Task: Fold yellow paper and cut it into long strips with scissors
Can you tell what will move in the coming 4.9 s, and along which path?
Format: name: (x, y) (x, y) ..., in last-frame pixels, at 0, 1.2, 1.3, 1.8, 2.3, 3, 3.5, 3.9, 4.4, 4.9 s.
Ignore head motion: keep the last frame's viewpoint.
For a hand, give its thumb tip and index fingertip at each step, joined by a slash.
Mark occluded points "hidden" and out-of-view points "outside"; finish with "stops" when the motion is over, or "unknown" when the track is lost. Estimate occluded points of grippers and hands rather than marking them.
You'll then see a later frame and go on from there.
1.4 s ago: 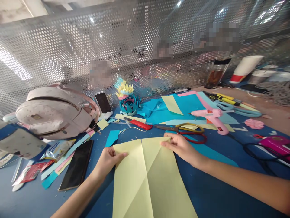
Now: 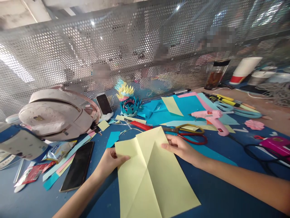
yellow paper half-sheet: (135, 180) (134, 177) (134, 177) (135, 176) (135, 176) (130, 165) (132, 163) (130, 157) stops
yellow paper half-sheet: (168, 172) (167, 174) (167, 174) (167, 173) (166, 169) (161, 158) (162, 158) (160, 154) (161, 156) (163, 156)
right hand: (160, 145)/(162, 145) (158, 148)/(167, 153) (158, 149)/(168, 153) (159, 147)/(166, 152) (159, 149)/(162, 151) (159, 149)/(157, 147) (159, 146)/(154, 142) (158, 149)/(156, 147) stops

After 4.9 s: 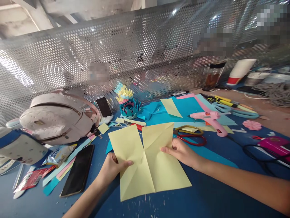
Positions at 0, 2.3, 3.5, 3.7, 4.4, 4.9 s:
yellow paper half-sheet: (131, 159) (129, 149) (125, 144) (125, 143) (117, 141) (119, 142)
yellow paper half-sheet: (163, 158) (160, 148) (152, 136) (153, 142) (161, 137) (159, 138)
left hand: (133, 161)/(133, 158) (128, 151)/(131, 161) (131, 154)/(128, 159) (130, 154)/(128, 159) (127, 151)/(124, 162) (120, 148)/(121, 160)
right hand: (160, 149)/(154, 147) (161, 143)/(158, 148) (160, 141)/(155, 140) (160, 141)/(156, 138) (165, 134)/(162, 133) (166, 134)/(171, 139)

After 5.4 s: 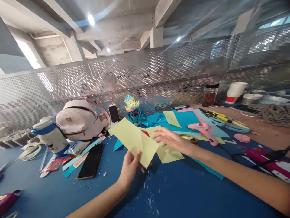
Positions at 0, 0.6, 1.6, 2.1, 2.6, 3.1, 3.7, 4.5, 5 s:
yellow paper half-sheet: (135, 142) (154, 173) (147, 175) (147, 176) (146, 175) (147, 175) (151, 175) (155, 174) (157, 173)
yellow paper half-sheet: (166, 149) (160, 140) stops
left hand: (143, 148)/(144, 150) (146, 176)/(150, 156) (137, 180)/(146, 173) (135, 178)/(145, 175) (135, 179)/(146, 176) (137, 181)/(146, 178) (142, 184)/(152, 181) (154, 180)/(162, 177) (153, 181)/(165, 179)
right hand: (157, 136)/(154, 132) (158, 163)/(148, 155) (165, 179)/(151, 167) (165, 179)/(151, 168) (164, 178)/(151, 167) (164, 178)/(151, 168) (166, 177)/(151, 169) (170, 172)/(157, 170) (178, 175)/(164, 167)

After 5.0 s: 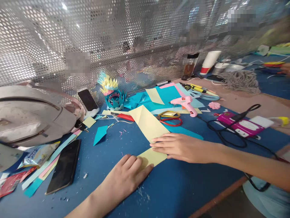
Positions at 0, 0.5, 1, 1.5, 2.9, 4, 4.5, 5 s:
yellow paper half-sheet: (145, 160) (145, 159) (136, 162) (135, 165) (136, 163) (140, 172) (143, 169) (141, 158)
left hand: (142, 171)/(154, 164) (143, 174)/(153, 164) (152, 195)/(151, 165) (148, 195)/(148, 164) (146, 192)/(150, 165) (131, 172)/(129, 163) (133, 157)/(134, 162) (131, 150)/(134, 154)
right hand: (167, 157)/(152, 151) (164, 158)/(153, 152) (149, 161)/(143, 157) (126, 166)/(120, 165) (168, 141)/(151, 148) (148, 158)/(150, 158) (151, 151)/(155, 153) (145, 149)/(146, 151)

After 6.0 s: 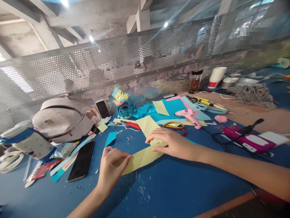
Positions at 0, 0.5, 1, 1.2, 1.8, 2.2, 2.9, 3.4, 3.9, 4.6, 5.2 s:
yellow paper half-sheet: (141, 158) (143, 160) (142, 159) (145, 161) (144, 159) (143, 162) (136, 160) (143, 160) (147, 161) (148, 169) (152, 168)
left hand: (128, 155)/(130, 160) (135, 154)/(136, 158) (134, 152)/(134, 157) (123, 159)/(123, 164) (134, 156)/(137, 165) (137, 155)/(139, 167) (122, 166)/(123, 174) (125, 159)/(133, 153) (129, 160)/(129, 168) (139, 163)/(142, 172) (145, 164)/(149, 174)
right hand: (152, 146)/(149, 145) (148, 151)/(148, 154) (147, 149)/(148, 152) (154, 148)/(157, 151) (153, 148)/(155, 152) (147, 150)/(147, 152) (159, 139)/(160, 142) (148, 151)/(150, 153) (154, 148)/(157, 152) (155, 157)/(156, 160) (155, 156)/(157, 158)

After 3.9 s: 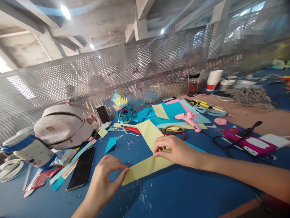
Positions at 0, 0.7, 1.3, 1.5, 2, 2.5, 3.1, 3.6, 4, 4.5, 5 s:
yellow paper half-sheet: (147, 167) (148, 176) (152, 175) (151, 173) (139, 166) (141, 183) (129, 180) (126, 180) (129, 174) (147, 181) (143, 177)
left hand: (128, 167)/(129, 175) (139, 169)/(142, 178) (145, 170)/(149, 180) (137, 171)/(138, 182) (122, 168)/(123, 178) (134, 201)/(144, 170) (142, 163)/(149, 171) (137, 160)/(144, 164) (136, 155)/(139, 152) (138, 147)/(135, 142) (139, 149)/(136, 150)
right hand: (153, 154)/(156, 158) (154, 162)/(155, 165) (155, 162)/(156, 164) (158, 157)/(159, 159) (159, 143)/(162, 146) (153, 145)/(155, 149) (148, 144)/(150, 148) (145, 151)/(148, 151) (144, 147)/(152, 150) (139, 151)/(143, 152) (136, 151)/(140, 154)

